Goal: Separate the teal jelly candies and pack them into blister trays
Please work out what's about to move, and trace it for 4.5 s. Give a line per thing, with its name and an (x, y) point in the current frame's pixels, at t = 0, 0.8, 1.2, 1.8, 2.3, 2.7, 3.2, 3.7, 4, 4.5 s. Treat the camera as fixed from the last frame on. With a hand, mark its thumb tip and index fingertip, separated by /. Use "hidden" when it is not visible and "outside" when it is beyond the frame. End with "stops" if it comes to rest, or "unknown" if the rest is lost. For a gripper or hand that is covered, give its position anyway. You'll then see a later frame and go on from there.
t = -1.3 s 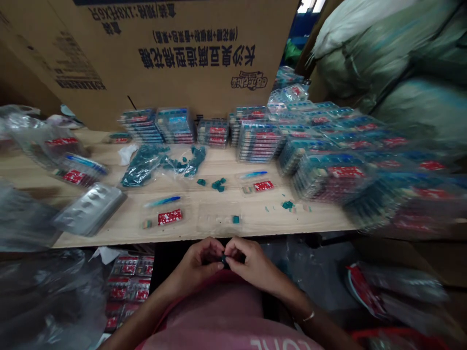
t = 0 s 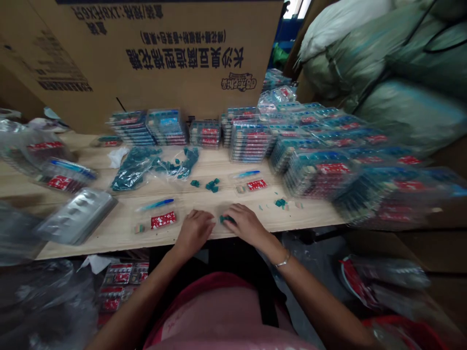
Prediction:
teal jelly candy: hidden (207, 206) (207, 219) (213, 222) (209, 221) stops
teal jelly candy: hidden hidden hidden hidden (208, 202) (204, 221) (198, 249) (197, 230) (196, 221) (201, 218)
left hand: (213, 226)/(215, 222) (206, 205)/(207, 205) (207, 217)/(204, 220) (208, 221)/(208, 222) (204, 218)/(202, 211) (210, 228)/(209, 221) (209, 250)/(208, 248) (192, 235)/(197, 228) (196, 229)/(201, 223) (201, 222)/(204, 218)
right hand: (225, 224)/(222, 225) (208, 211)/(211, 207) (207, 224)/(210, 220) (213, 213)/(210, 211) (212, 207)/(215, 205) (209, 228)/(211, 222) (210, 252)/(208, 252) (202, 227)/(201, 231) (204, 225)/(200, 226) (216, 188)/(207, 188)

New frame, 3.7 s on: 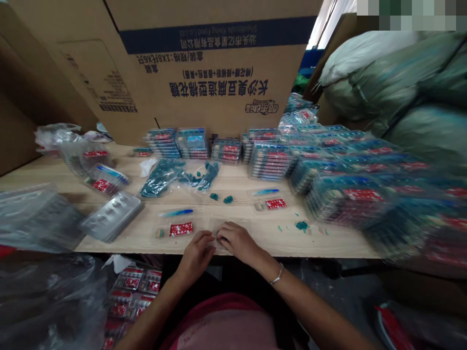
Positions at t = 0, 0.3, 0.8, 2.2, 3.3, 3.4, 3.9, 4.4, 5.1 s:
teal jelly candy: (222, 241) (220, 233) (225, 229) stops
teal jelly candy: hidden hidden (227, 202) (214, 226) (223, 225) stops
teal jelly candy: hidden hidden hidden hidden (223, 237) (225, 245) (216, 255) (213, 263) (234, 239)
left hand: (211, 247)/(216, 240) (214, 241)/(220, 235) (219, 235)/(222, 230) (212, 246)/(216, 248) (222, 233)/(218, 234) (225, 239)/(223, 244) (221, 257)/(212, 259) (217, 272)/(209, 268) (128, 215)/(124, 217)
right hand: (220, 239)/(219, 244) (222, 238)/(218, 238) (234, 202)/(226, 201) (214, 227)/(212, 227) (228, 240)/(225, 242) (232, 246)/(229, 251) (222, 256)/(221, 258) (215, 263)/(221, 266) (237, 240)/(236, 240)

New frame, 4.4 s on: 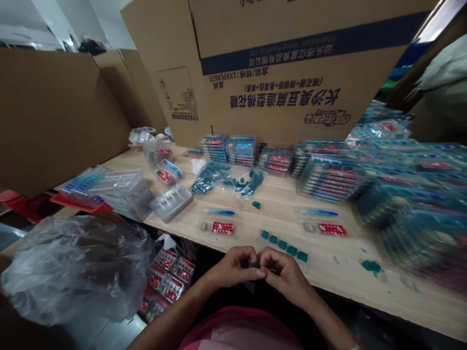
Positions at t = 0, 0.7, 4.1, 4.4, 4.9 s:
clear blister tray: (282, 250) (282, 250) (282, 250) (275, 206) (274, 205)
teal jelly candy: (302, 257) (302, 257) (302, 257) (299, 210) (290, 210)
teal jelly candy: (292, 251) (292, 251) (292, 251) (291, 207) (282, 208)
teal jelly candy: (282, 245) (282, 245) (282, 245) (283, 203) (274, 205)
teal jelly candy: (274, 240) (274, 240) (274, 240) (276, 200) (267, 203)
teal jelly candy: (265, 235) (265, 235) (265, 235) (262, 197) (260, 200)
teal jelly candy: (256, 266) (276, 250) (287, 237) (291, 219) (287, 221)
left hand: (263, 275)/(252, 270) (182, 202)/(178, 204) unknown
right hand: (257, 268)/(263, 272) (280, 253)/(278, 253) (287, 244)/(280, 232) (288, 223)/(282, 217) (284, 226)/(278, 220)

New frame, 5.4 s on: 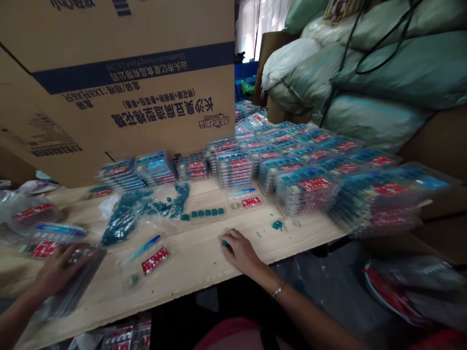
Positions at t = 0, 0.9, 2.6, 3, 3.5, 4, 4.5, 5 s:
clear blister tray: hidden hidden (70, 280) (49, 270) (197, 271) (213, 264) (217, 266) (217, 254)
teal jelly candy: (225, 244) (224, 250) (237, 245) (239, 245) (234, 247) (234, 240) (233, 249) (233, 258)
right hand: (226, 247)/(218, 243) (224, 252)/(221, 246) (235, 248)/(233, 242) (237, 247)/(235, 238) (213, 275)/(207, 261) (236, 243)/(232, 238) (233, 268)/(229, 270) (237, 260)/(232, 257)

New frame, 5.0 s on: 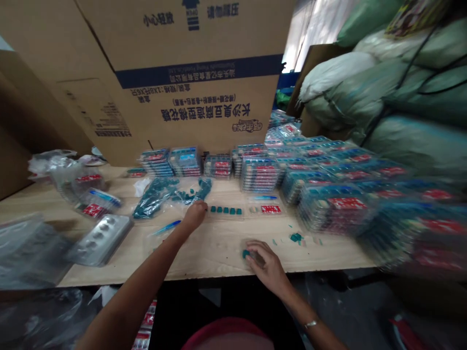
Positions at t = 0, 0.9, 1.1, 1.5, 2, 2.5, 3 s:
teal jelly candy: (204, 208) (248, 244) (248, 254) (228, 242) (210, 231) (198, 224) (198, 224)
bunch of teal jelly scraps: (296, 237) (296, 237) (296, 237) (279, 236) (276, 241) hidden hidden
left hand: (203, 210)/(207, 212) (245, 244)/(245, 239) (246, 256)/(244, 249) (214, 226)/(213, 225) (202, 229)/(203, 227) (206, 232)/(206, 231) (257, 236)/(261, 241)
right hand: (249, 256)/(245, 252) (250, 243)/(246, 237) (279, 241)/(271, 237) (288, 233)/(278, 228) (298, 234)/(287, 229) (271, 241)/(263, 235) (285, 271)/(269, 257)

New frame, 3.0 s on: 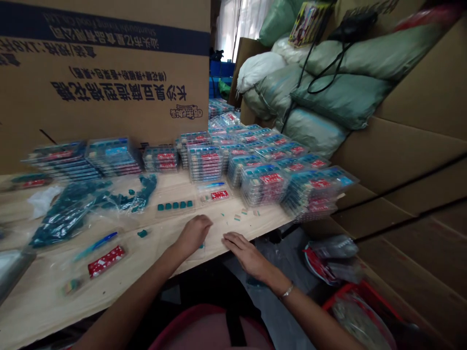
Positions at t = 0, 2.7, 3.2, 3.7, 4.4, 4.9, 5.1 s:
teal jelly candy: (142, 233) (142, 233) (142, 233) (142, 233) (162, 249) (181, 264) (189, 245)
right hand: (234, 250)/(219, 243) (293, 252)/(289, 249) unknown

